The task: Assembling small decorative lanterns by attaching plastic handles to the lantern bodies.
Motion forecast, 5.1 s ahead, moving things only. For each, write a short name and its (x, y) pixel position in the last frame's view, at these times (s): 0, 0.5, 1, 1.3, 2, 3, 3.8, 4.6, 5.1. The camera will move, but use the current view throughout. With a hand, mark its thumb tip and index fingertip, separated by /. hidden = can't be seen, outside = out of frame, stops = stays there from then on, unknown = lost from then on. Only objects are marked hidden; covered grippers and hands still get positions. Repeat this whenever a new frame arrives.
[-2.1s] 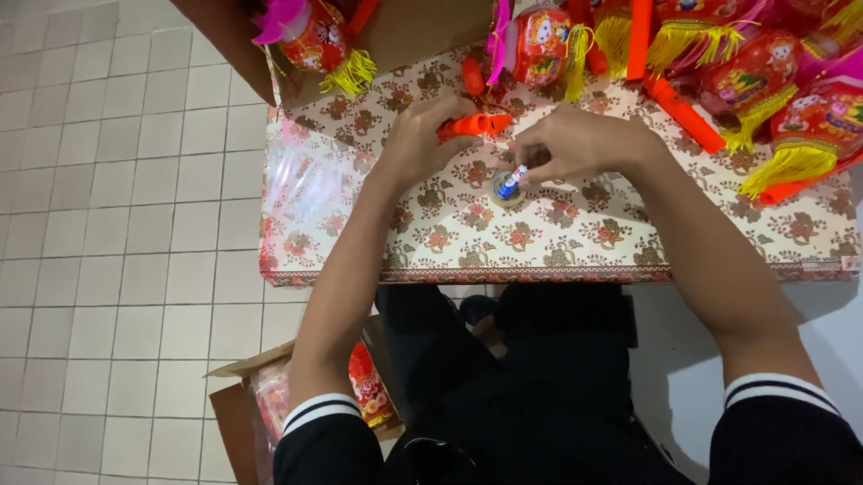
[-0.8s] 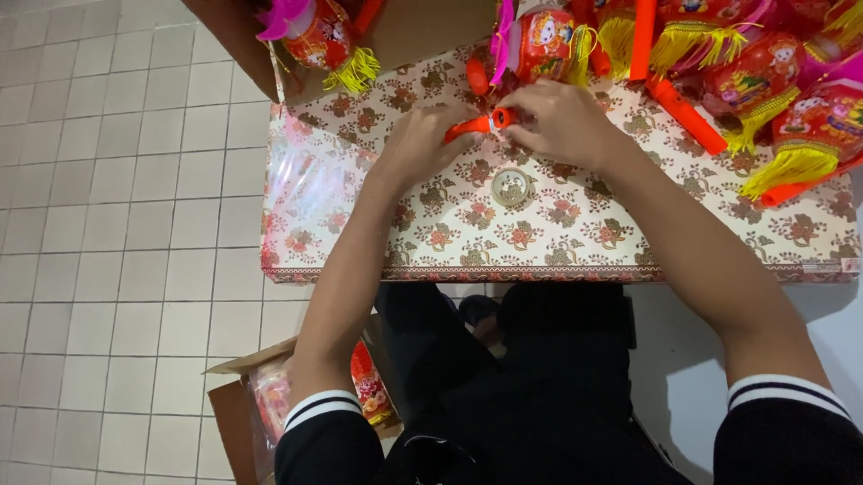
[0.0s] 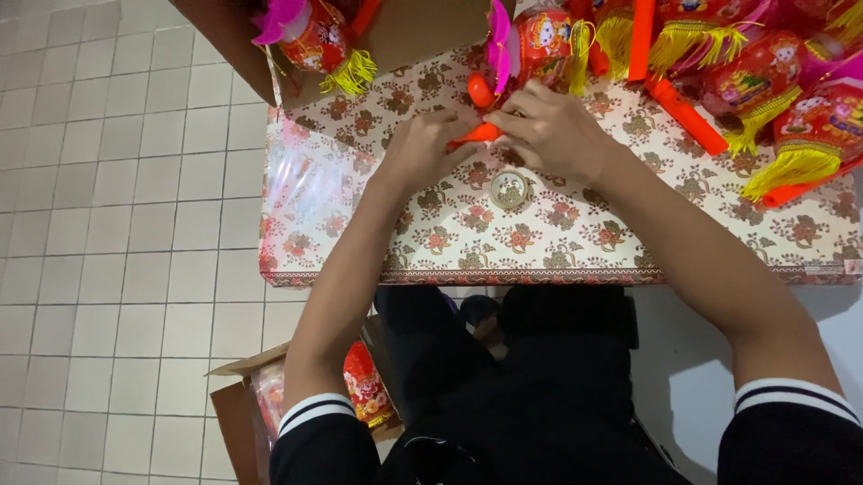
red lantern with pink top and yellow tassel: (541, 44) (541, 44) (541, 44) (541, 44) (541, 44) (541, 44) (541, 44) (545, 40) (524, 55)
orange-red plastic lantern handle: (472, 135) (466, 139) (468, 123) (467, 128) (473, 125) (470, 128) (479, 119) (443, 80) (445, 68)
left hand: (478, 140)/(480, 134) (484, 140)/(469, 160) (476, 126)/(472, 108) (473, 135)/(469, 120) (475, 127)/(468, 121) (479, 145)/(465, 118) (476, 121)/(484, 104) (446, 93)/(444, 79) (437, 85)/(450, 71)
right hand: (502, 134)/(490, 118) (495, 128)/(481, 121) (500, 131)/(484, 102) (496, 134)/(487, 108) (498, 126)/(487, 102) (497, 130)/(487, 105) (498, 121)/(486, 98) (569, 70)/(558, 11) (509, 100)/(545, 30)

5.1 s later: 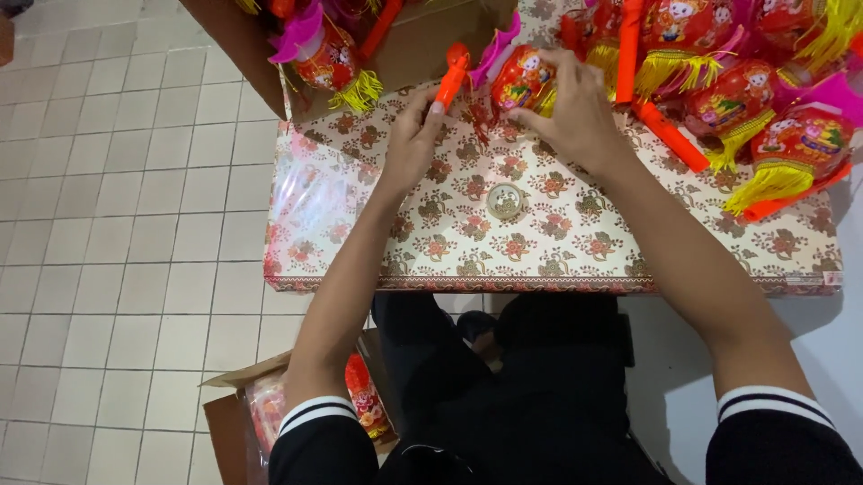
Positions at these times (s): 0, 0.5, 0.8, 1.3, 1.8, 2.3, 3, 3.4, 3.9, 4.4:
red lantern with pink top and yellow tassel: (520, 77) (542, 55) (540, 55) (525, 64) (512, 79) (501, 67) stops
orange-red plastic lantern handle: (448, 88) (428, 77) (427, 86) (455, 101) (468, 140) (473, 139) (477, 147) stops
left hand: (440, 103)/(452, 90) (421, 94)/(432, 101) (424, 94)/(436, 82) (448, 119)/(462, 118) (456, 142)/(468, 137) (479, 149)/(473, 132) (482, 158)/(480, 139) (481, 151)/(476, 144) (481, 150)/(476, 146) (473, 146)/(475, 142)
right hand: (507, 117)/(540, 55) (522, 93)/(579, 50) (526, 100)/(579, 63) (513, 106)/(557, 54) (516, 114)/(514, 60) (546, 89)/(541, 64) (491, 152)/(492, 133) (494, 149)/(494, 133) (494, 150)/(493, 136) (486, 165)/(491, 135)

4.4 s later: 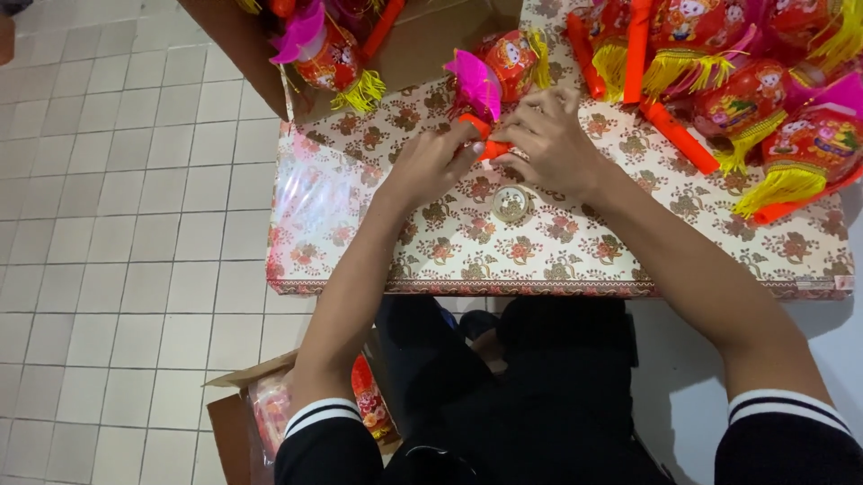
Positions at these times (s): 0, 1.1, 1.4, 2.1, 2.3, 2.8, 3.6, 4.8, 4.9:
orange-red plastic lantern handle: (485, 150) (482, 154) (476, 150) (481, 152) (479, 155) (472, 149) (471, 149) (450, 142) (459, 144)
left hand: (477, 146)/(478, 143) (479, 149)/(482, 143) (487, 160)/(481, 145) (486, 153)/(482, 154) (477, 150)/(474, 167) (480, 161)/(484, 155) (480, 159)/(485, 145) (469, 133)/(473, 133) (471, 151)/(476, 141)
right hand: (489, 166)/(495, 136) (498, 159)/(509, 146) (494, 157)/(501, 142) (487, 159)/(496, 146) (488, 153)/(499, 147) (484, 147)/(501, 148) (494, 134)/(503, 147) (495, 141)/(498, 142) (493, 158)/(490, 139)

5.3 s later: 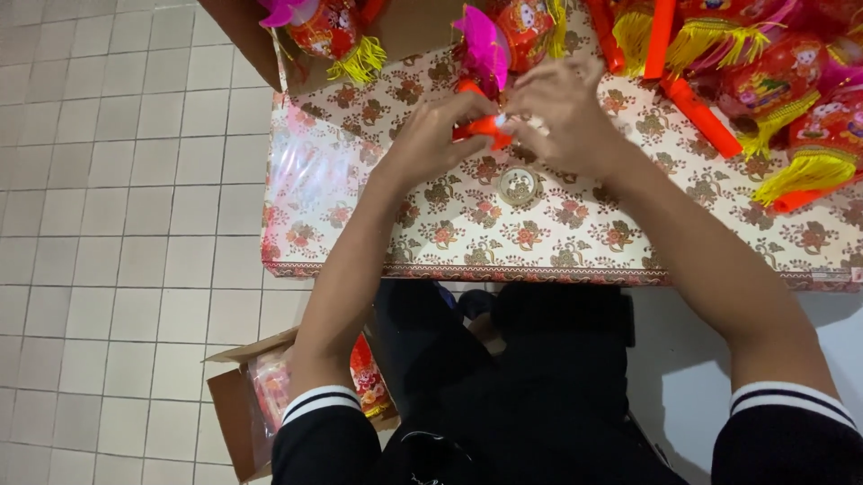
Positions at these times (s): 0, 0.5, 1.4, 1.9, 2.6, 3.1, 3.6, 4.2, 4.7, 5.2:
orange-red plastic lantern handle: (477, 128) (472, 110) (459, 95) (473, 103) (472, 95) (462, 112) (480, 121) (487, 125) (494, 111) (493, 122)
blue and white battery: (502, 121) (518, 178) (512, 181) stops
blue and white battery: hidden hidden (513, 104) (538, 166) (519, 183) stops
left hand: (487, 138)/(493, 119) (486, 115)/(490, 104) (470, 93)/(488, 85) (488, 103)/(483, 108) (493, 108)/(477, 106) (464, 111)/(461, 120) (470, 136)/(485, 110) (502, 135)/(483, 113) (498, 120)/(497, 95) (500, 133)/(499, 113)
right hand: (510, 122)/(501, 111) (526, 174)/(523, 158) (526, 119)/(524, 112) (558, 164)/(545, 156) (526, 181)/(527, 167) (507, 135)/(507, 115) (509, 121)/(502, 103) (511, 125)/(500, 107) (511, 118)/(508, 95) (506, 128)/(508, 109)

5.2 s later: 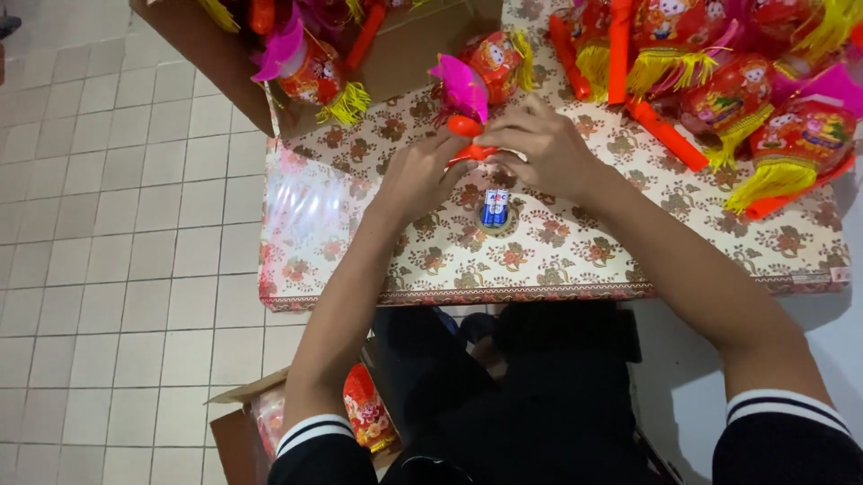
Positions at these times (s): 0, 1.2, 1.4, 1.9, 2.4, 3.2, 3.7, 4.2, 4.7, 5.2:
red lantern with pink top and yellow tassel: (489, 70) (489, 70) (489, 70) (489, 70) (489, 70) (489, 70) (489, 89) (499, 90) (459, 103) (450, 98)
orange-red plastic lantern handle: (469, 154) (468, 147) (477, 140) (463, 144) (462, 144) (473, 134) (442, 128) (410, 122) (376, 115) (364, 108)
left hand: (477, 164)/(474, 146) (475, 160)/(468, 138) (463, 143)/(459, 157) (464, 157)/(456, 142) (464, 154)/(454, 139) (469, 142)/(468, 127) (474, 158)/(453, 100) (472, 146)/(436, 96) (444, 127)/(426, 110) (416, 127)/(398, 103)
right hand: (482, 159)/(482, 142) (492, 148)/(490, 131) (492, 147)/(486, 120) (494, 142)/(493, 120) (492, 128)/(501, 125) (496, 138)/(493, 112) (506, 137)/(498, 56) (488, 140)/(529, 53) (475, 148)/(497, 69) (474, 152)/(485, 141)

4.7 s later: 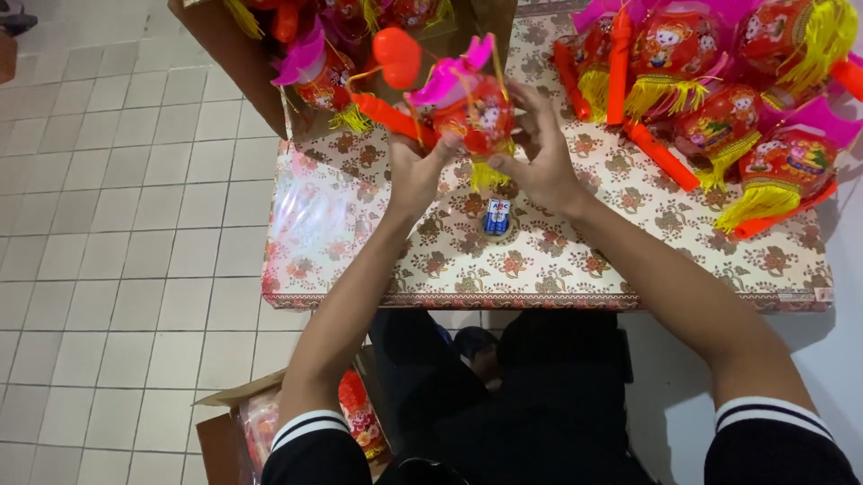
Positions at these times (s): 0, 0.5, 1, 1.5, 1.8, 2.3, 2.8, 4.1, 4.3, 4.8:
red lantern with pink top and yellow tassel: (471, 113) (461, 109) (426, 91) (457, 103) (452, 106) (453, 101) (442, 99) (451, 104) (472, 119) (449, 108)
orange-red plastic lantern handle: (392, 119) (379, 114) (352, 115) (377, 117) (365, 117) (375, 122) (360, 122) (371, 119) (391, 123) (367, 118)
left hand: (457, 133)/(439, 117) (427, 134)/(410, 112) (392, 117)/(383, 103) (434, 142)/(417, 113) (420, 136)/(402, 117) (443, 139)/(413, 106) (411, 133)/(393, 111) (421, 138)/(402, 103) (435, 160)/(420, 120) (413, 135)/(394, 104)
right hand: (484, 154)/(508, 83) (482, 159)/(493, 150) (487, 159)/(492, 160) (498, 150)/(497, 143) (495, 164)/(493, 154) (502, 139)/(493, 132) (504, 169)/(500, 170) (513, 137)/(508, 125) (501, 147)/(487, 118) (497, 152)/(495, 143)

